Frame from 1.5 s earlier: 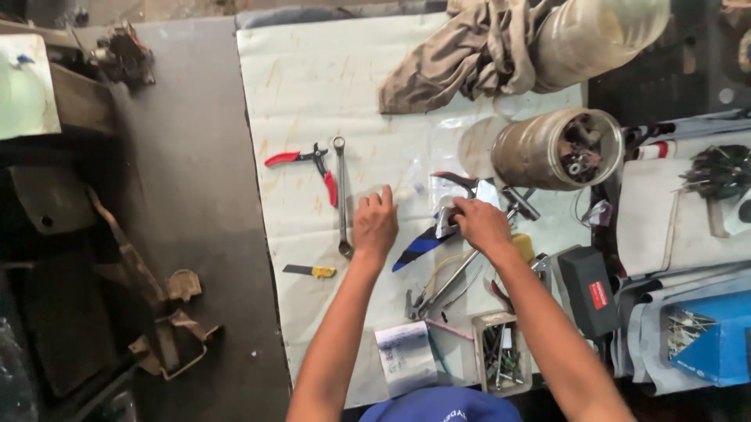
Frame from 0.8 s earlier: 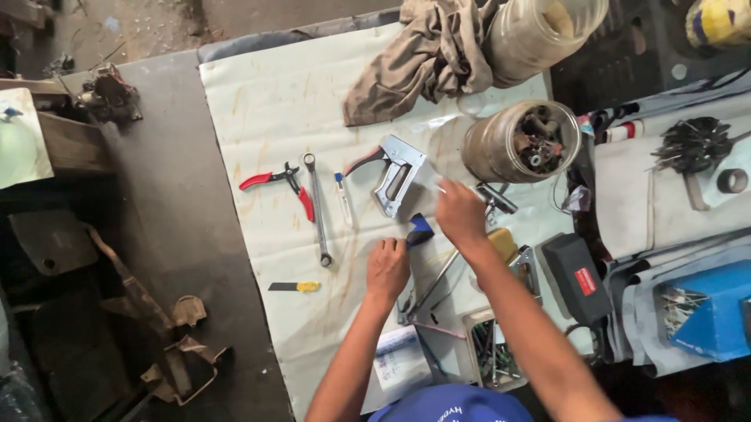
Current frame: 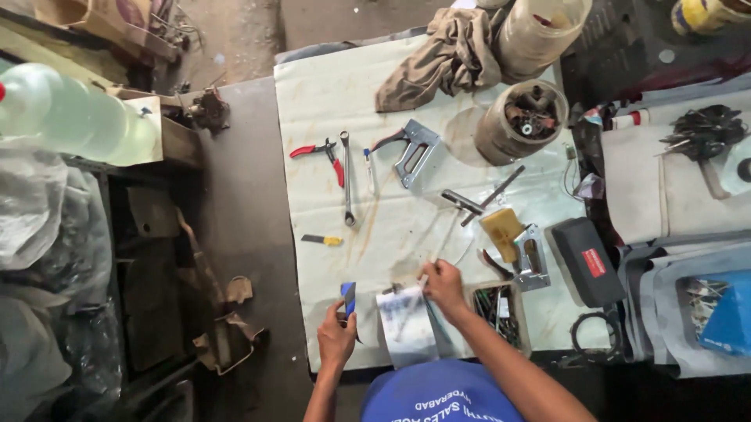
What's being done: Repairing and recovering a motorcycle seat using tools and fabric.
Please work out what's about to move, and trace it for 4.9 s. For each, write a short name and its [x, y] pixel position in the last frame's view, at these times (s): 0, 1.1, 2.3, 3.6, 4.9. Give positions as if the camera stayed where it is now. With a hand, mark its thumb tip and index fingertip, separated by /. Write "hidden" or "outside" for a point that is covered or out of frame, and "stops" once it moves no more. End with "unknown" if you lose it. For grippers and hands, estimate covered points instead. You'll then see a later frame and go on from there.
blue and black scraper: [347, 299] [447, 233] [442, 183] stops
T-handle socket wrench: [449, 232] [385, 98] stops
white and blue notepad: [406, 325] [467, 234] [459, 189] stops
plastic tub of small tools: [498, 316] [515, 220] [379, 199] [380, 192] [380, 192]
bunch of metal spanners and rods: hidden hidden hidden [398, 183] [413, 202]
left hand: [353, 315]/[343, 301] [457, 245]/[440, 228] [359, 242]/[358, 238] [359, 239]/[355, 236] [391, 183]/[387, 182]
right hand: [425, 264]/[423, 274] [529, 227]/[531, 227] [397, 211]/[399, 201] [394, 190]/[406, 164] [409, 212]/[406, 199]

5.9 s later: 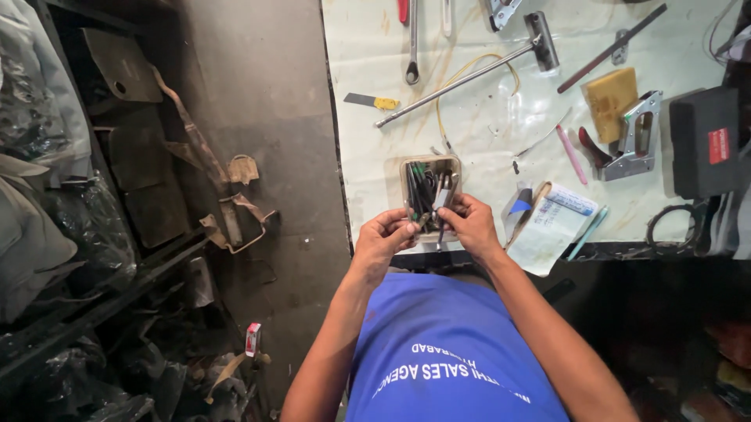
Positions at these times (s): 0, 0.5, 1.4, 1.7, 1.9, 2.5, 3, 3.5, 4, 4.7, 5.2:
bunch of metal spanners and rods: [444, 202] [451, 210] [469, 216] [470, 216] [475, 214] [500, 221] [511, 225] [486, 200] [479, 201] [479, 208] [501, 224]
silver Allen key: hidden [393, 215] [404, 216] [402, 216] [407, 222] [385, 212] [385, 201] [385, 190] [390, 182] [384, 178] [362, 186]
small green-handled screwdriver: [417, 218] [410, 217] hidden hidden hidden [413, 213] [427, 201] hidden hidden hidden hidden
left hand: [412, 226]/[413, 215] [401, 226]/[402, 211] [405, 222]/[405, 213] [401, 223]/[406, 213] [407, 230]/[414, 215] [407, 223]/[397, 224] [431, 208]/[415, 196] [405, 189]/[385, 178] [407, 183]/[389, 171] [409, 175]/[382, 160] [413, 182]/[416, 141]
right hand: [440, 210]/[439, 199] [450, 214]/[443, 209] [466, 214]/[464, 210] [468, 215]/[467, 209] [472, 214]/[472, 209] [504, 215]/[501, 212] [513, 222]/[513, 216] [478, 199]/[478, 192] [467, 202]/[467, 199] [474, 207]/[475, 202] [501, 221]/[501, 218]

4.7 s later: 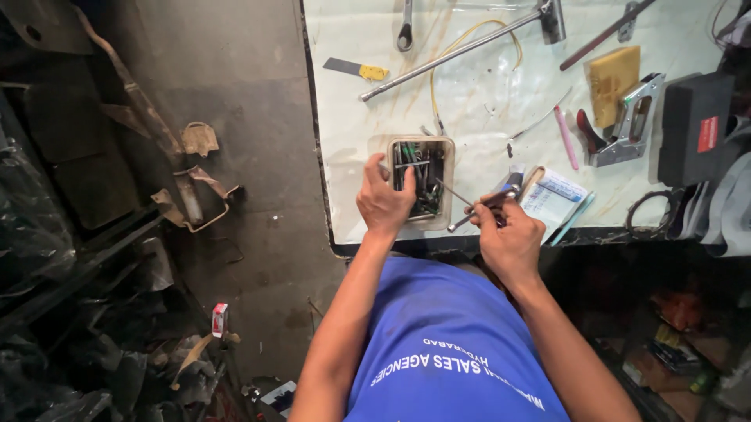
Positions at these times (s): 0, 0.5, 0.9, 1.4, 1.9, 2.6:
bunch of metal spanners and rods: [485, 206] [505, 221] [511, 218] [517, 225] [485, 207] [494, 185]
silver Allen key: [384, 172] [361, 181] [342, 188] [319, 198] [354, 201] [404, 207]
small flat black blade: hidden hidden hidden [344, 195] [416, 205] hidden
left hand: [410, 170]/[381, 154] [413, 176]/[417, 133] [432, 166]/[428, 129] [345, 199]/[320, 174] [428, 216]/[420, 179] [402, 209]/[407, 197]
right hand: [480, 205]/[480, 200] [506, 218]/[505, 215] [511, 214]/[510, 209] [517, 221]/[515, 215] [478, 207]/[481, 209] [505, 189]/[504, 184]

